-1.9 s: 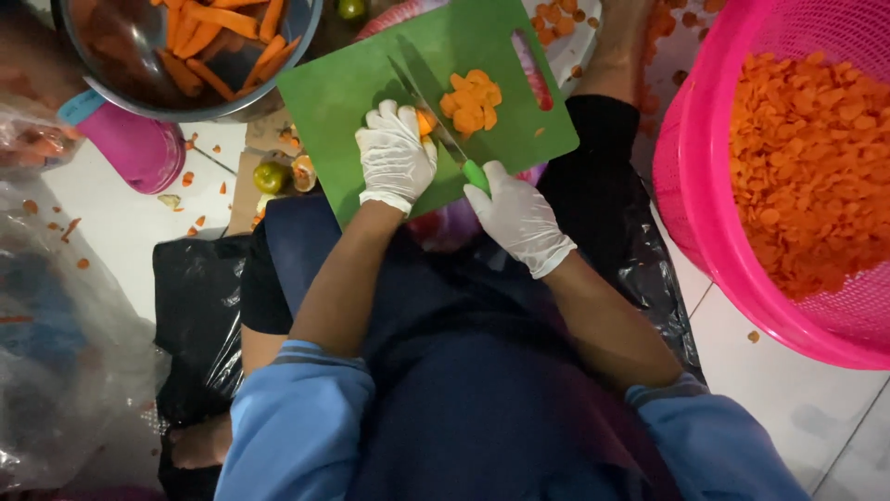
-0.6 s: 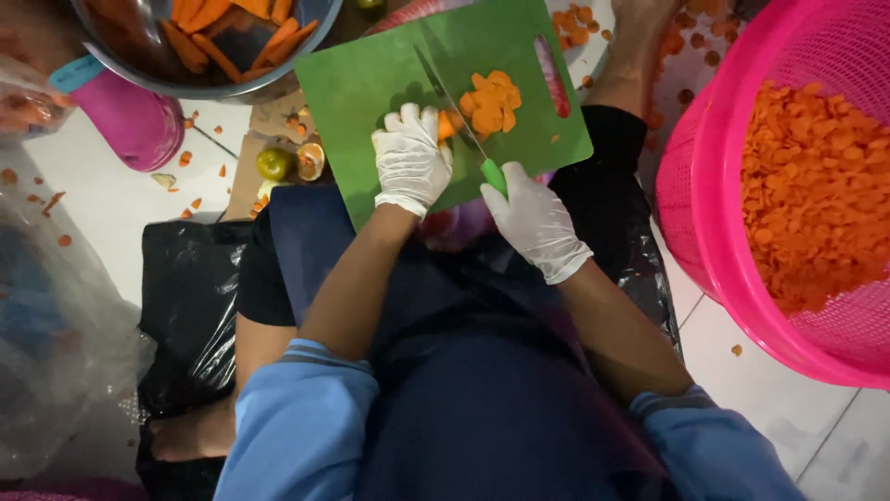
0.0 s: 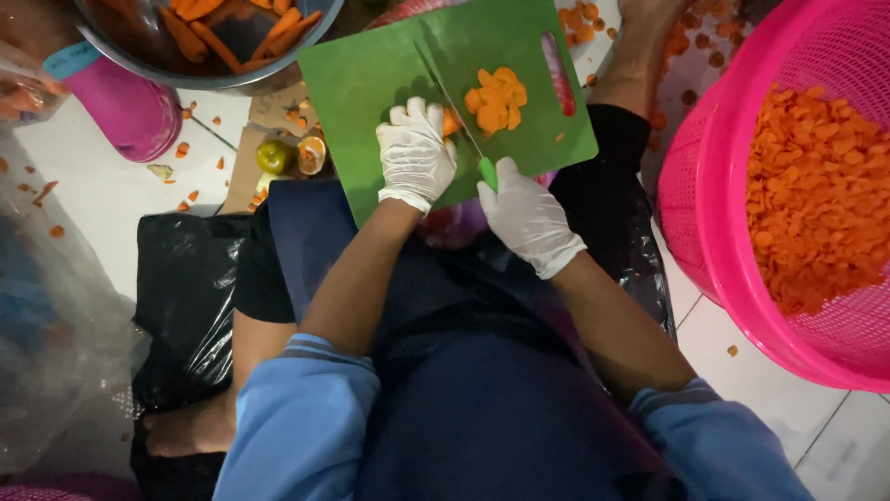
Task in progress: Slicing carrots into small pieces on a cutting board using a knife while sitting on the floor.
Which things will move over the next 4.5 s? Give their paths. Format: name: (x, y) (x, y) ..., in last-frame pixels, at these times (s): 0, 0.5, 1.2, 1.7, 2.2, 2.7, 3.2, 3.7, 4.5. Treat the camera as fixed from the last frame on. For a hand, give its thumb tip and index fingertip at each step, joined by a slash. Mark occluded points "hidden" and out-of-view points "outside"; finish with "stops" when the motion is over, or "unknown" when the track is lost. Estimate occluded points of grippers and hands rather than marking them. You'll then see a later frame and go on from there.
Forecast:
green-handled knife: (467, 132) (449, 102) (464, 123) (459, 105) (492, 121) (467, 130) (452, 123) (470, 122) (446, 108)
right hand: (479, 185)/(500, 180) (471, 160)/(491, 152) (480, 182)/(502, 177) (476, 158)/(493, 153) (499, 164)/(520, 167) (480, 187)/(502, 182) (472, 172)/(492, 165) (480, 168)/(498, 168) (467, 163)/(488, 153)

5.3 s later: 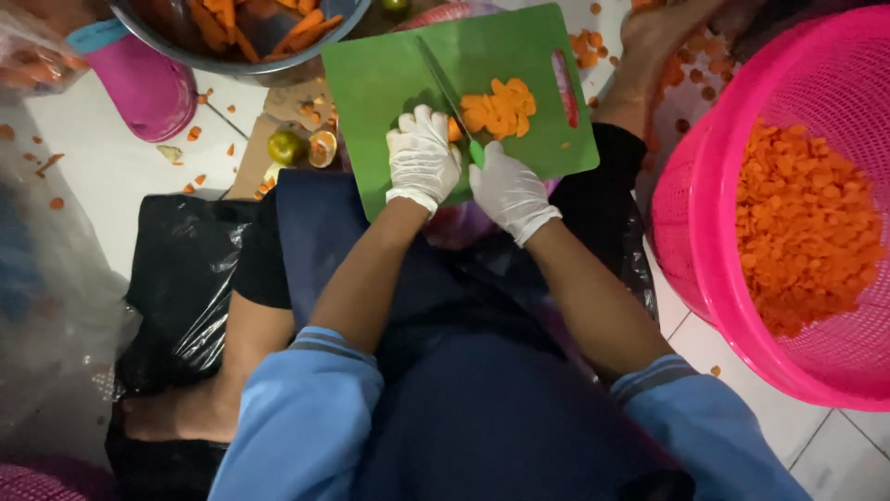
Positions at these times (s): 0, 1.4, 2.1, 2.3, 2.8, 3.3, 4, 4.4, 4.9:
green-handled knife: (456, 114) (494, 124) (492, 129) (499, 132) (504, 145) (491, 152) (493, 153) (490, 155) (493, 161)
carrot chunk: (452, 129) (450, 127) (442, 109) (440, 116) (450, 73) (417, 89) (415, 105) stops
left hand: (450, 147)/(439, 125) (451, 145)/(441, 122) (462, 121)/(449, 99) (461, 127)/(450, 104) (462, 90)/(450, 62) (438, 103)/(418, 77) (432, 116)/(415, 93) stops
right hand: (470, 166)/(490, 161) (500, 168)/(513, 172) (503, 181)/(517, 181) (505, 180)/(518, 180) (503, 200)/(516, 198) (490, 204)/(504, 199) (491, 205)/(504, 210) stops

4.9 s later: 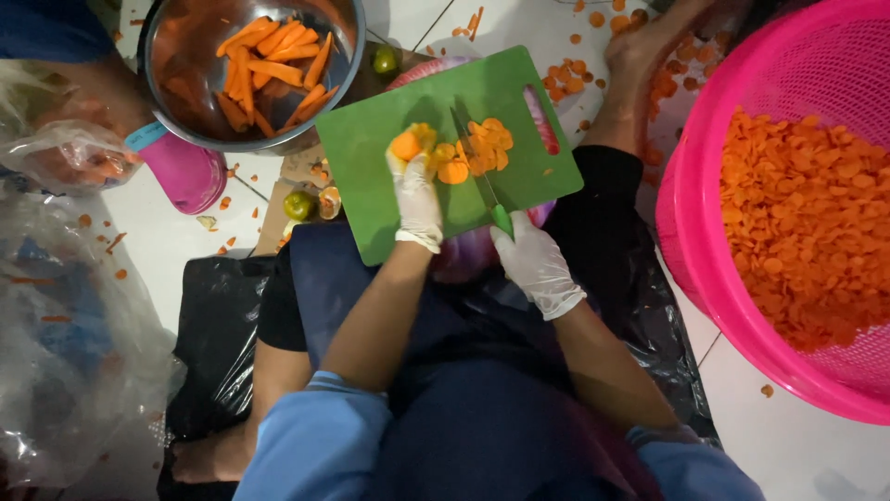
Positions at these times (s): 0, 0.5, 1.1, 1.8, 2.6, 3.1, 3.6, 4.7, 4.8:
green-handled knife: (488, 182) (486, 182) (480, 184) (479, 183) (476, 175) (477, 174) (478, 176) (505, 171) (494, 199)
carrot chunk: (406, 146) (405, 149) (403, 142) (440, 98) (414, 103) (404, 105) (432, 94) (378, 102) (374, 104)
left hand: (428, 154)/(411, 134) (426, 159)/(411, 142) (421, 151)/(405, 133) (448, 123)/(420, 71) (433, 106)/(401, 83) (429, 105)/(393, 83) (445, 113)/(417, 70) (398, 105)/(379, 85) (392, 107)/(377, 89)
right hand: (491, 230)/(504, 231) (495, 238)/(508, 241) (489, 232)/(507, 228) (495, 228)/(513, 224) (493, 225)/(511, 220) (492, 225)/(510, 222) (491, 223)/(509, 220) (512, 205)/(512, 214) (507, 226)/(513, 232)

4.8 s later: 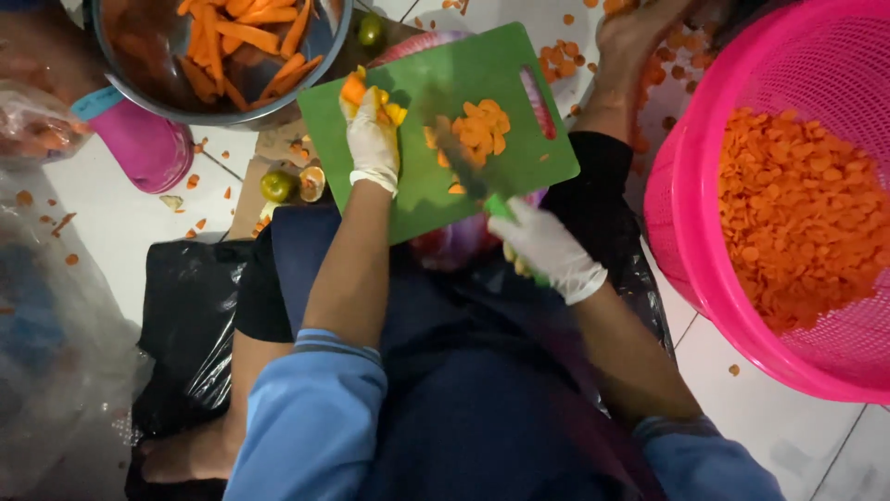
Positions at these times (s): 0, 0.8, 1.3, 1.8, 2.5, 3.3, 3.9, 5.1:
green-handled knife: (484, 195) (476, 175) (477, 156) (467, 173) (460, 179) (466, 172) (459, 158) (449, 146)
carrot chunk: (355, 89) (357, 98) (380, 101) (423, 164) (428, 160) (429, 154) stops
pile of carrot slices: (471, 135) (481, 135) (434, 142) (473, 126) stops
left hand: (374, 93)/(358, 73) (374, 101)/(360, 95) (391, 113)/(376, 86) (427, 180)/(420, 143) (430, 175)/(423, 143) (415, 153)/(413, 143) (420, 154)/(418, 139) (411, 155)/(416, 145)
right hand: (497, 224)/(502, 230) (485, 206)/(488, 201) (479, 196)/(475, 190) (480, 223)/(491, 204) (475, 224)/(487, 205) (480, 216)/(490, 199) (476, 209)/(493, 205) (464, 194)/(482, 189)

